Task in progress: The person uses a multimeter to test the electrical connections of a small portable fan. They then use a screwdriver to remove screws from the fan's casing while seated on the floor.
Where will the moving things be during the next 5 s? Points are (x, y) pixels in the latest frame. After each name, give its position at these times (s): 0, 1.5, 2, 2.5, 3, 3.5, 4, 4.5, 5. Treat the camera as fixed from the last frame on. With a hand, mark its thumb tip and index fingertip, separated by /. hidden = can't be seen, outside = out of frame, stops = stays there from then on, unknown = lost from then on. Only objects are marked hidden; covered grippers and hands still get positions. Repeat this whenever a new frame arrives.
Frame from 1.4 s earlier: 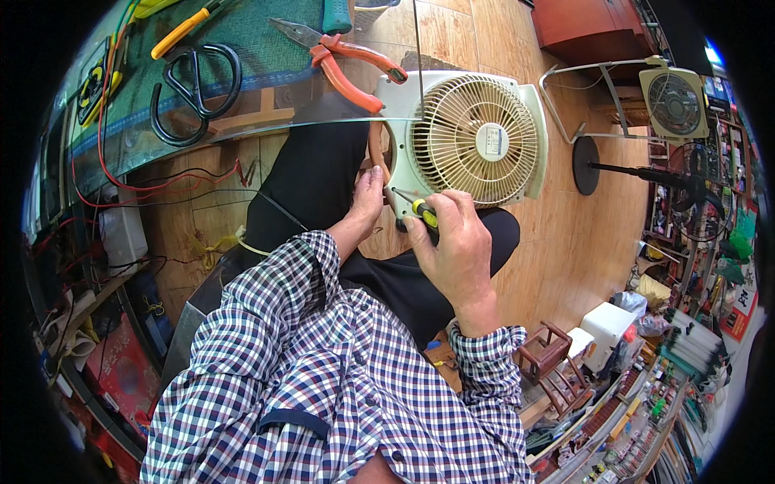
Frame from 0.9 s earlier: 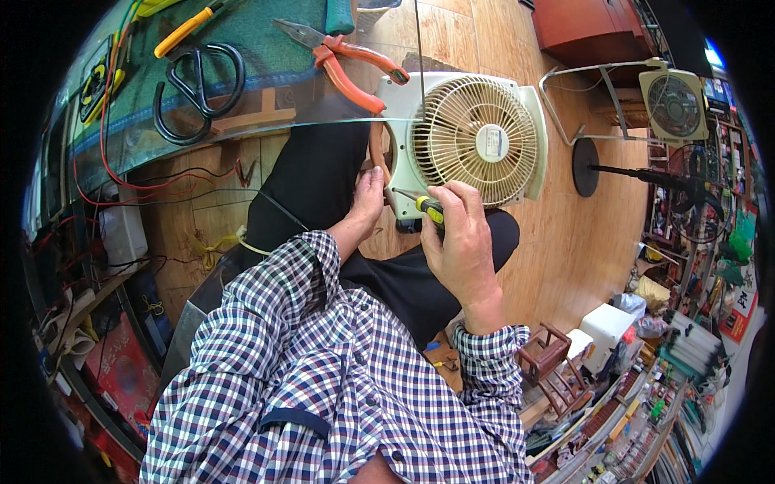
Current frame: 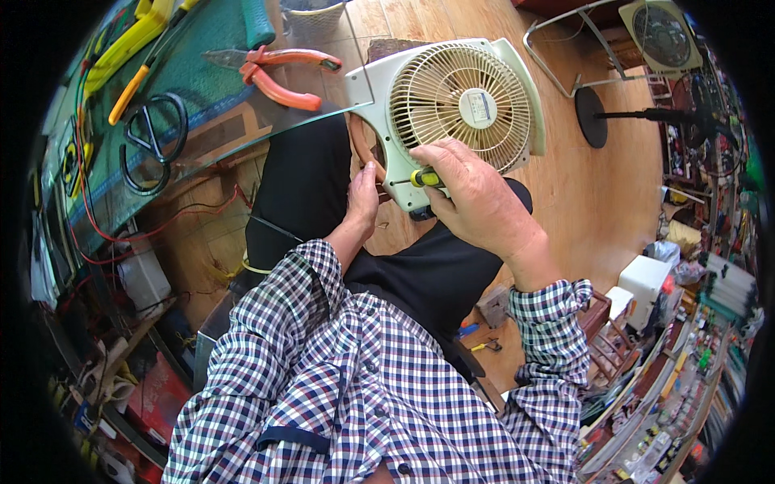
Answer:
pale green box fan: (451, 119) (442, 115) stops
black and yellow grip screwdriver: (423, 178) (449, 204) (450, 200) (453, 209) (495, 227) (490, 236) (467, 232) (460, 230) (466, 232)
left hand: (369, 160)/(387, 170) (382, 170)/(395, 183) (381, 170)/(394, 183) (382, 175)/(394, 188) (373, 169)/(387, 177) (368, 167)/(384, 177) (373, 167)/(391, 178) (378, 165)/(398, 177) (378, 165)/(401, 175)
right hand: (423, 186)/(420, 151) (451, 214)/(459, 188) (447, 209)/(458, 180) (451, 223)/(464, 195) (498, 239)/(516, 218) (489, 248)/(509, 228) (460, 244)/(478, 222) (461, 245)/(468, 227) (474, 247)/(478, 232)

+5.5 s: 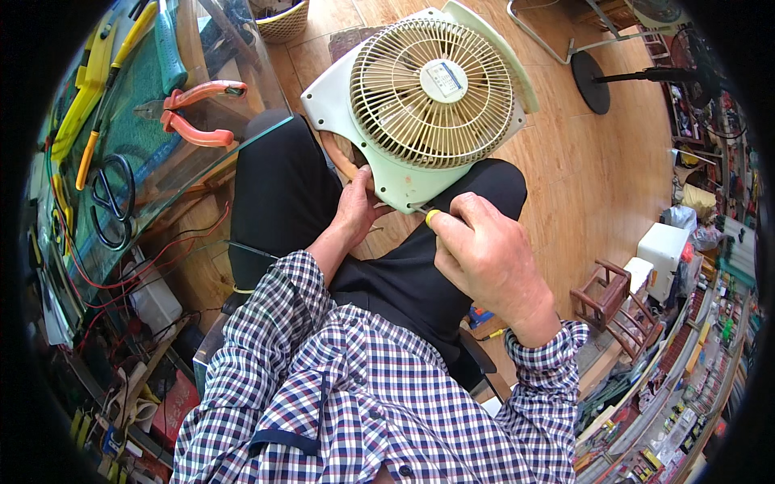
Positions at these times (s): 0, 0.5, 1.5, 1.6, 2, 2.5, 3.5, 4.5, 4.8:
pale green box fan: (421, 103) (421, 104) (427, 105) (428, 105) (426, 105) (424, 103) (419, 104) (438, 107) (445, 100)
black and yellow grip screwdriver: (435, 219) (432, 218) (430, 227) (430, 226) (437, 228) (489, 227) (503, 245) (446, 218) (304, 137)
left hand: (365, 164)/(389, 170) (367, 164)/(388, 169) (370, 164)/(390, 167) (371, 163)/(390, 167) (369, 164)/(389, 167) (367, 164)/(389, 168) (360, 162)/(385, 171) (388, 164)/(415, 172) (394, 160)/(418, 166)
right hand: (446, 237)/(448, 227) (432, 236)/(447, 223) (424, 239)/(447, 232) (429, 237)/(447, 229) (449, 245)/(448, 229) (514, 238)/(516, 225) (517, 260)/(523, 246) (484, 210)/(474, 183) (395, 166)/(378, 125)

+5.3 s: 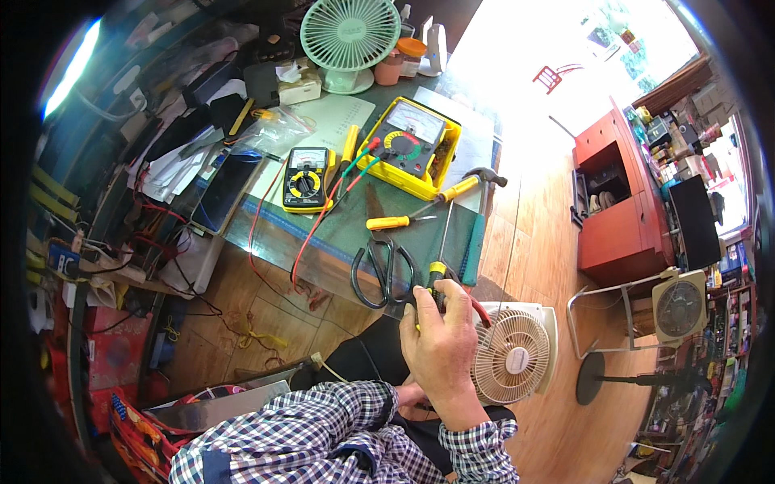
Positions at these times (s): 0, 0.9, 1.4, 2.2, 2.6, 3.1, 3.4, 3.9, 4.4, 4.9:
pale green box fan: (503, 353) (486, 363) (478, 373) (491, 355) (487, 348) (487, 349) (487, 352) (489, 351) (492, 353) (496, 355)
slim yellow screwdriver: (349, 148) (349, 148) (350, 177) (584, 348) (473, 424) (461, 419) (457, 417) (450, 413) stops
left hand: (448, 367)/(450, 381) (453, 366)/(449, 376) (455, 366)/(445, 367) (437, 360)/(440, 371) (437, 354)/(440, 367) (438, 354)/(441, 366) (440, 355)/(442, 367) (438, 356)/(441, 368) (441, 358)/(445, 372) (443, 360)/(449, 373)
right hand: (412, 312)/(425, 290) (398, 177)/(400, 161) (353, 148)/(363, 140) (600, 334)/(603, 312) (480, 426)/(499, 426) (456, 419)/(479, 417) (451, 418)/(474, 415) (445, 417)/(459, 413) (451, 416)/(456, 413) (453, 409)/(457, 413)

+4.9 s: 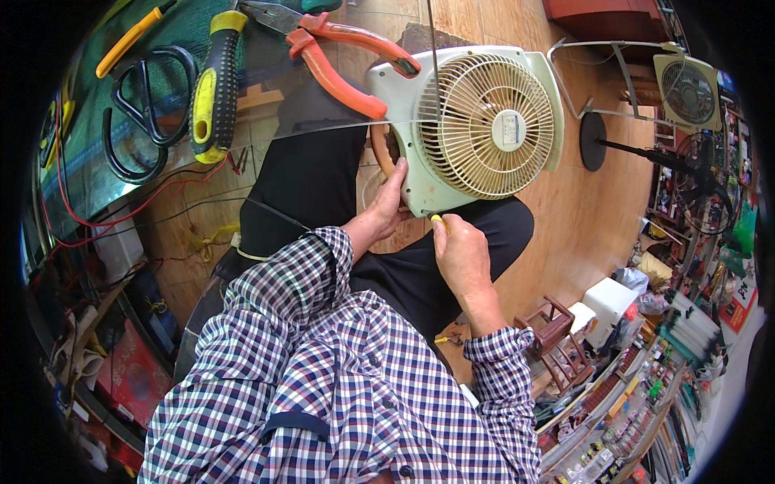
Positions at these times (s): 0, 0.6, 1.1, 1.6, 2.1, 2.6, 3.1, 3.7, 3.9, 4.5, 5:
pale green box fan: (472, 129) (476, 130) (484, 133) (487, 137) (485, 134) (485, 133) (482, 131) (474, 126) (473, 126) (466, 123) (464, 123)
left hand: (401, 157)/(420, 167) (404, 154)/(423, 167) (412, 159)/(427, 176) (415, 165)/(422, 176) (414, 161)/(428, 178) (412, 159)/(427, 174) (410, 156)/(428, 170) (408, 153)/(426, 165) (407, 151)/(426, 163) stops
right hand: (436, 222)/(444, 225) (439, 232)/(439, 226) (440, 229)/(442, 239) (443, 228)/(447, 234) (438, 234)/(451, 231) (445, 230)/(446, 224) (439, 216)/(452, 207) stops

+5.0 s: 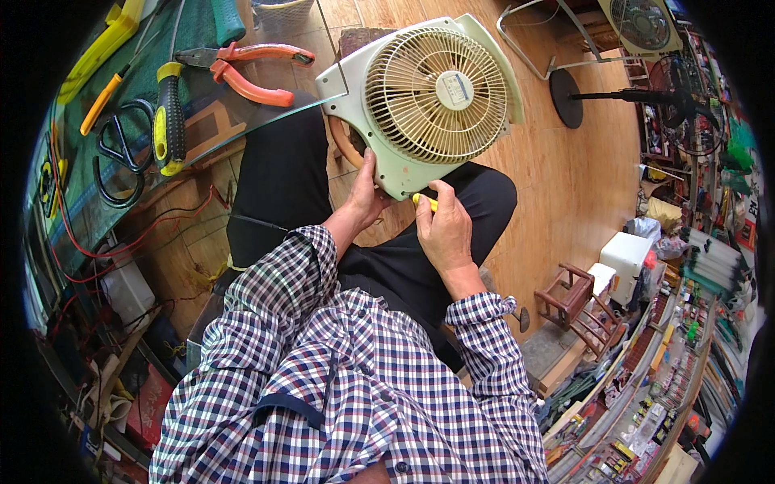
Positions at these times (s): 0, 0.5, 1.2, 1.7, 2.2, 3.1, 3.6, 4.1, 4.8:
right hand: (421, 196)/(433, 181) (420, 204)/(431, 190) (417, 204)/(434, 190) (423, 203)/(434, 188) (420, 206)/(436, 188) (422, 207)/(438, 189) (425, 210)/(438, 193) (426, 212)/(437, 199) (417, 211)/(425, 201)

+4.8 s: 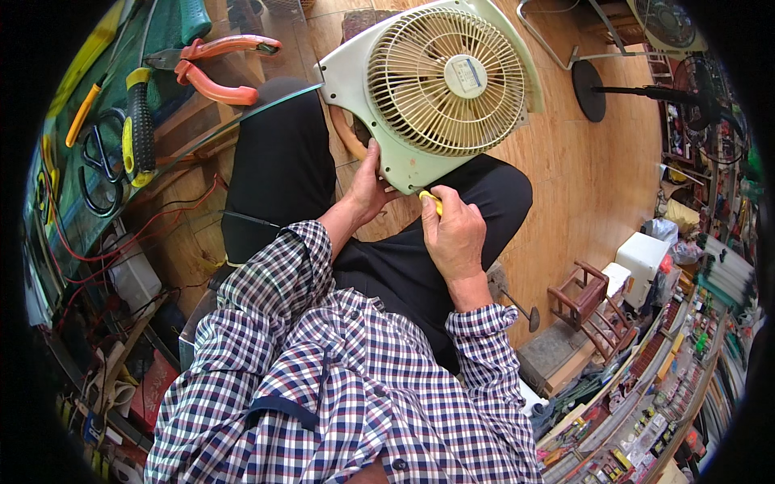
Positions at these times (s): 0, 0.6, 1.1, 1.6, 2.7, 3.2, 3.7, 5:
slim yellow screwdriver: (430, 200) (426, 198) (424, 194) (431, 199) (423, 193) (415, 185) (411, 180) (409, 177)
right hand: (424, 204)/(434, 194) (427, 195)/(437, 187) (426, 194)/(436, 183) (429, 203)/(441, 186) (426, 197)/(433, 190) (414, 188)/(421, 180) (407, 187)/(418, 181) (403, 175)/(419, 155)

